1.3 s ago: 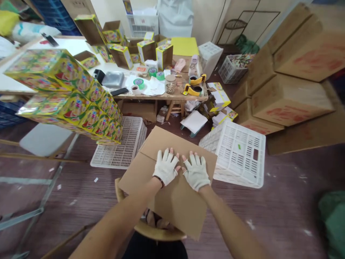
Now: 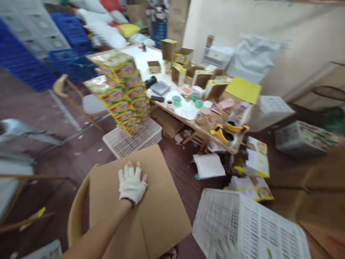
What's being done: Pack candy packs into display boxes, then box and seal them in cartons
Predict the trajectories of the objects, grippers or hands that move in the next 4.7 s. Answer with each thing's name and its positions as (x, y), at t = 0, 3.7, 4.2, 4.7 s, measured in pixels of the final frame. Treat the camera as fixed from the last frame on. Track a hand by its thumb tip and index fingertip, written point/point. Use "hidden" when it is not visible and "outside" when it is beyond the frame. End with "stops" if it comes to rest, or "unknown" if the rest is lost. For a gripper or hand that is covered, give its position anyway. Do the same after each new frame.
yellow tape dispenser: (222, 135) (127, 203) (124, 199) (129, 185)
left hand: (143, 175)/(137, 164) (126, 149)/(118, 166) (135, 164)/(125, 173) (132, 141)/(126, 148)

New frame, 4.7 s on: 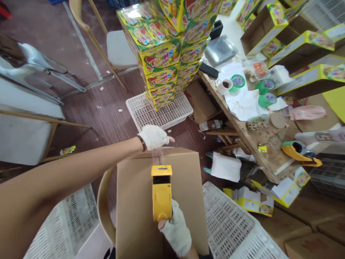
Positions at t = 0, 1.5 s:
yellow tape dispenser: (162, 193) (160, 205)
left hand: (174, 142)/(161, 143) (168, 161)/(174, 162)
right hand: (157, 218)/(164, 199) (158, 217)/(157, 220)

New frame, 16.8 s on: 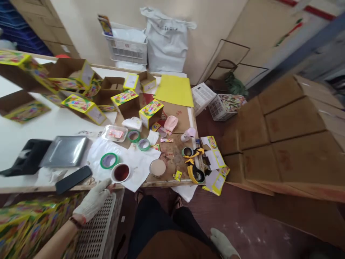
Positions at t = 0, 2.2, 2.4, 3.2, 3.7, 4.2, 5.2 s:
brown cardboard carton: (299, 216) outside outside outside outside outside outside

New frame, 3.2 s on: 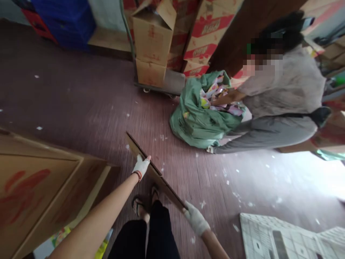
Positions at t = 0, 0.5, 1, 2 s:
brown cardboard carton: (156, 174) (175, 178) (182, 185) (167, 176)
left hand: (150, 157)/(139, 156) (149, 164)/(143, 160) unknown
right hand: (185, 211)/(180, 204) (196, 194)/(191, 191) (199, 162)/(197, 161) (172, 178)/(173, 171)

